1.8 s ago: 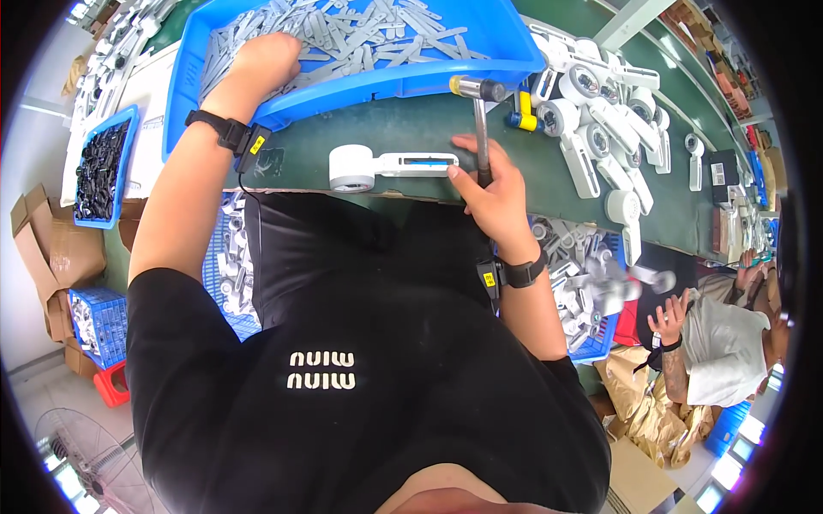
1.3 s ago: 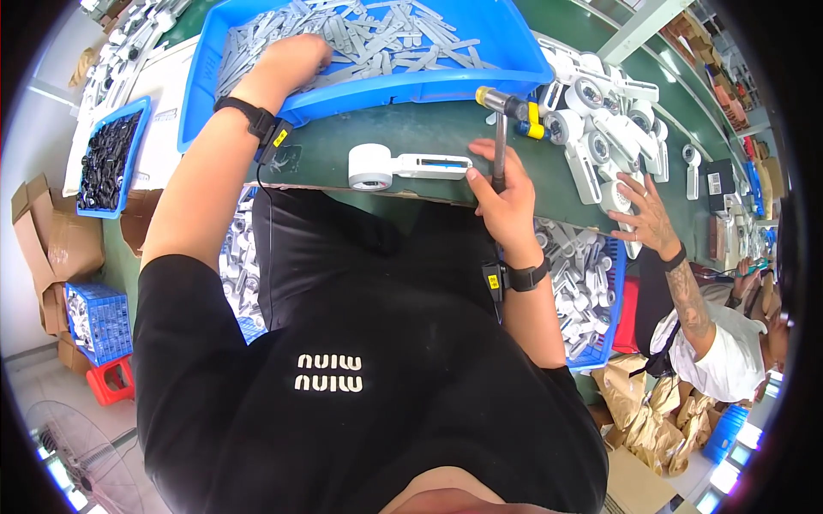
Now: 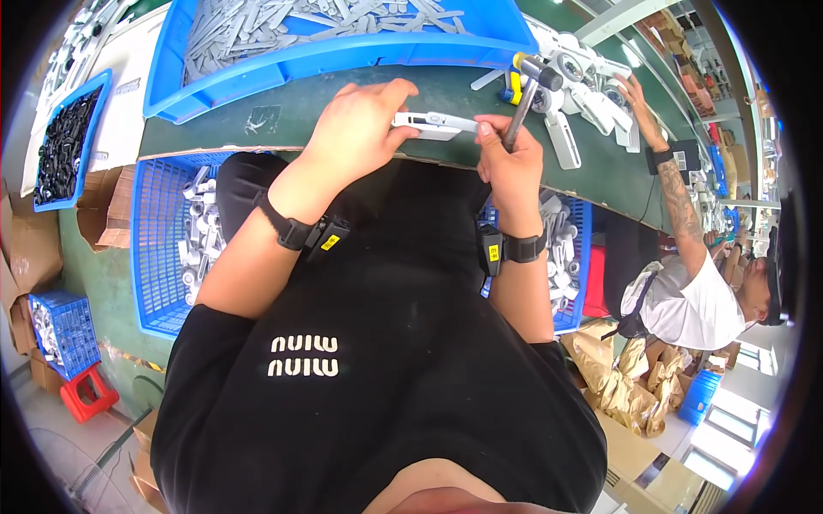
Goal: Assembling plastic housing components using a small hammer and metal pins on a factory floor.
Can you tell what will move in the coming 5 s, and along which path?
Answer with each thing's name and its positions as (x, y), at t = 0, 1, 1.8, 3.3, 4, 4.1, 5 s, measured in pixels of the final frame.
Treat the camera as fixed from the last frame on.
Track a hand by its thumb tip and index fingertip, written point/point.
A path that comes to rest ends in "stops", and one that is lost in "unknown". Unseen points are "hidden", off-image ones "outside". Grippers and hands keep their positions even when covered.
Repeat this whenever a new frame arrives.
small hammer with yellow and black tips: (526, 99) (552, 115) (547, 114) (459, 98) (538, 154) (500, 151) (510, 155)
white plastic fan housing: (403, 123) (387, 129) (402, 127) (388, 129) (393, 130) (394, 130) (418, 118)
grey plastic cover strip: (441, 122) (489, 117) (465, 120) (428, 130) (441, 131) (442, 131) (420, 142)
left hand: (408, 128)/(412, 95) (449, 142)/(448, 125) (411, 134)/(420, 93) (426, 140)/(421, 132) (419, 134)/(419, 136) (419, 134)/(419, 136) (395, 140)/(426, 133)
right hand: (483, 120)/(478, 118) (512, 121)/(504, 119) (493, 127)/(485, 118) (444, 128)/(444, 129) (514, 190)/(524, 145) (507, 193)/(515, 150) (503, 193)/(512, 151)

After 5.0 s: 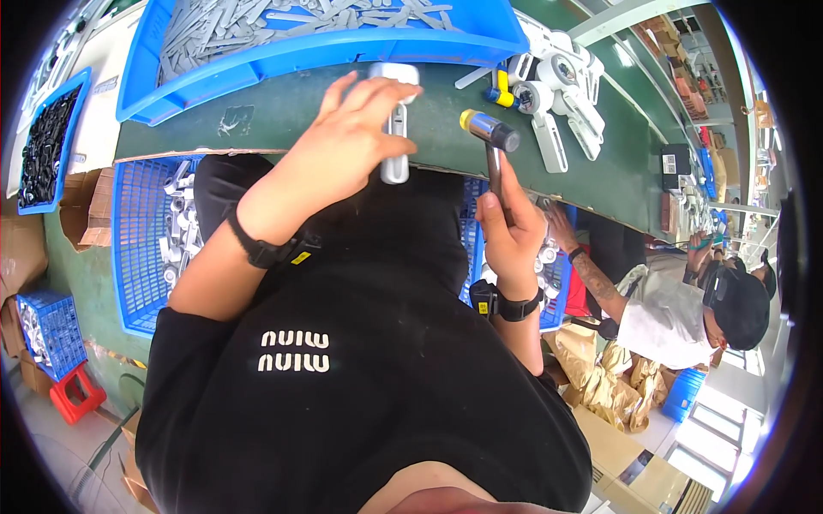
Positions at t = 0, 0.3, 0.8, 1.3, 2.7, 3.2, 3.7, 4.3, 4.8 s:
small hammer with yellow and black tips: (492, 157) (485, 133) (477, 114) (420, 124) (440, 128) (468, 143) (494, 91) (516, 94) (495, 99)
white plastic fan housing: (395, 118) (387, 114) (386, 115) (385, 115) (386, 117) (389, 116) (379, 114) (436, 122) (381, 120)
grey plastic cover strip: (396, 144) (368, 116) (370, 115) (367, 116) (360, 119) (361, 119) hidden hidden hidden
left hand: (370, 142)/(403, 134) (355, 129)/(363, 115) (359, 128)/(363, 117) (358, 127)/(364, 114) (363, 130)/(360, 101) (366, 132)/(343, 79) (348, 132)/(336, 90) (427, 140)/(436, 111) outside
right hand: (483, 196)/(495, 153) (474, 183)/(486, 136) (453, 176)/(461, 129) (459, 155)/(467, 108) (451, 174)/(452, 128) (435, 173)/(437, 131) (484, 128)/(496, 92) (505, 123)/(505, 93) (484, 137)/(488, 96)

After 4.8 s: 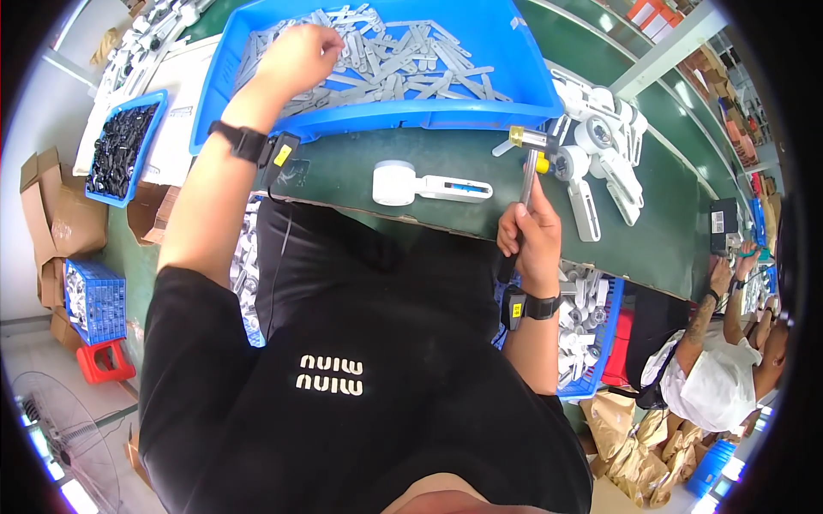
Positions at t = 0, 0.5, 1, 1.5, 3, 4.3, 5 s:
small hammer with yellow and black tips: (530, 167) (520, 161) (504, 160) (487, 158) (518, 170) (495, 165) (488, 163)
grey plastic cover strip: hidden hidden hidden (362, 13) (453, 203) (441, 192) (452, 194)
left hand: (335, 48)/(334, 39) (332, 88)/(333, 80) (332, 82)/(334, 79) (349, 35)/(349, 27) (437, 206)/(438, 186) (417, 193)/(414, 185) (439, 205)/(442, 194)
right hand: (517, 206)/(524, 164) (493, 199)/(494, 178) (478, 191)/(482, 180) (463, 192)/(474, 192) (490, 200)/(487, 185) (472, 193)/(474, 194) (467, 192)/(468, 192)

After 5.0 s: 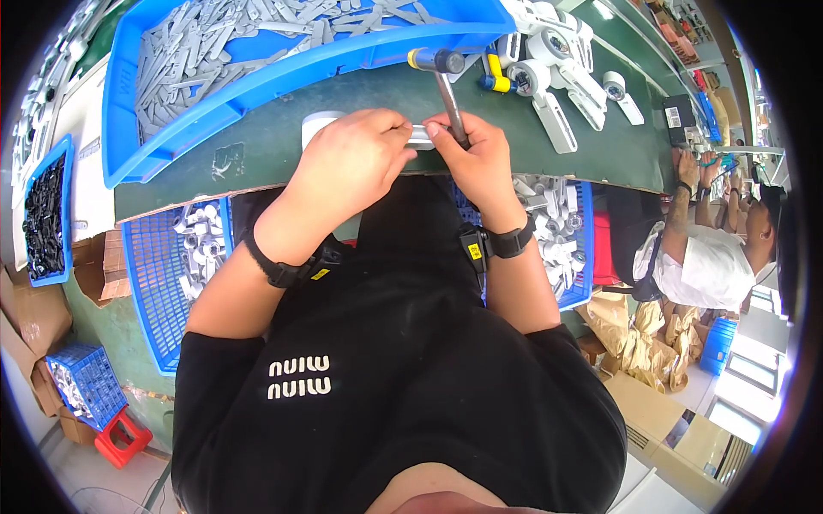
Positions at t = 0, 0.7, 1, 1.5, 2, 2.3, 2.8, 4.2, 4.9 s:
small hammer with yellow and black tips: (446, 91) (464, 159) (458, 154) (500, 139) (536, 119) (500, 113) (449, 118) (414, 158) (597, 119)
white plastic fan housing: (370, 132) (369, 137) (370, 135) (407, 117) stops
grey plastic cover strip: (415, 134) (417, 135) (416, 132) (397, 129) (394, 120) (396, 120) (393, 119) (370, 130) (384, 125)
left hand: (404, 149)/(405, 136) (405, 142)/(404, 137) (405, 142)/(403, 138) (376, 163)/(399, 156) (380, 138)/(382, 122) (377, 139)/(383, 123) (379, 137)/(382, 122) (378, 142)/(343, 85) (370, 143)/(373, 120)
right hand: (431, 127)/(430, 128) (488, 194)/(484, 155) (484, 191)/(483, 148) (502, 181)/(500, 142) (518, 168)/(525, 119) (485, 168)/(480, 125) (464, 157)/(455, 116) (434, 202)/(416, 151) (566, 139)/(590, 131)

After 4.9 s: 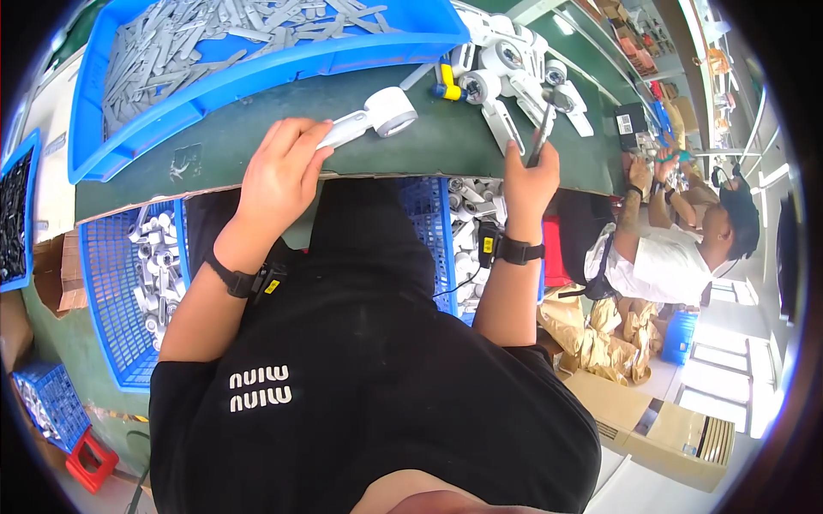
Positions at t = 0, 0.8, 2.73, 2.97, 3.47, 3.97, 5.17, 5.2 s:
small hammer with yellow and black tips: (545, 125) (490, 113) (397, 100) (410, 96) (426, 95) (412, 84) (380, 95) (381, 96)
white plastic fan housing: (360, 123) (415, 118) hidden hidden hidden hidden hidden hidden
grey plastic cover strip: hidden hidden hidden (285, 7) (348, 137) (344, 134) (351, 139) (352, 139)
left hand: (324, 147)/(328, 124) (145, 299)/(148, 302) (243, 45)/(243, 40) (279, 19)/outside (339, 147)/(333, 130) (325, 150)/(321, 119) (339, 156)/(338, 141) (341, 157)/(338, 142)
right hand: (514, 144)/(538, 137) (451, 151)/(457, 132) (376, 146)/(374, 118) (381, 140)/(386, 111) (386, 134)/(378, 116) (380, 123)/(380, 126) (371, 132)/(371, 135) (371, 132)/(371, 135)

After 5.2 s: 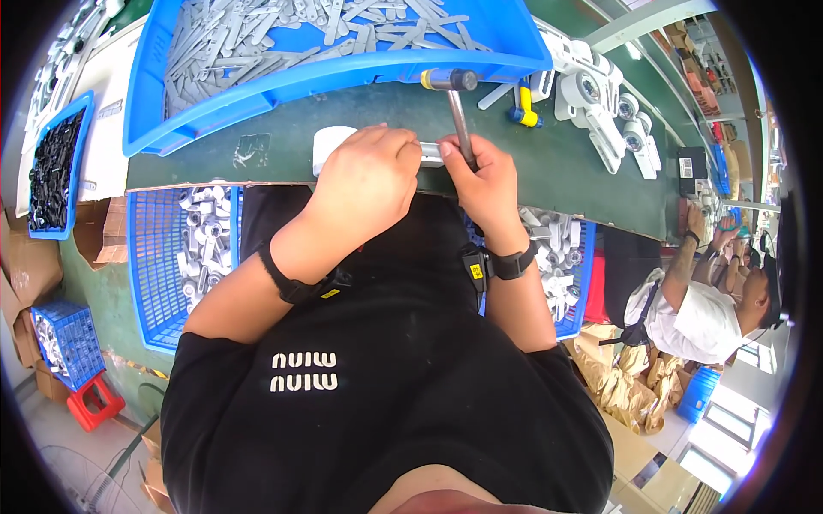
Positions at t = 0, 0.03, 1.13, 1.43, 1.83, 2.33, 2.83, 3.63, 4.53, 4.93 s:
small hammer with yellow and black tips: (457, 111) (457, 111) (532, 168) (473, 179) (472, 164) (487, 176) (528, 169) (430, 165) (517, 162) (494, 139)
white plastic fan housing: (379, 153) (380, 154) (381, 154) (377, 152) (377, 151) (407, 140) (413, 147) (411, 145) (415, 146) (359, 116)
grey plastic cover strip: (423, 152) (424, 152) (431, 155) (425, 152) (426, 153) (399, 157) (393, 144) (374, 142) (382, 139) hidden
left hand: (409, 169)/(410, 154) (411, 170)/(411, 154) (417, 166)/(408, 165) (411, 163)/(407, 162) (411, 163)/(406, 156) (383, 177)/(400, 168) (377, 156)/(382, 141) (381, 156)/(379, 118) (372, 156)/(368, 123) (372, 123)/(369, 68)
right hand: (443, 147)/(443, 150) (443, 148)/(443, 150) (516, 206)/(532, 161) (485, 220)/(483, 177) (484, 211)/(486, 164) (488, 211)/(492, 170) (502, 207)/(517, 160) (450, 201)/(442, 160) (500, 200)/(507, 158) (483, 172)/(490, 134)

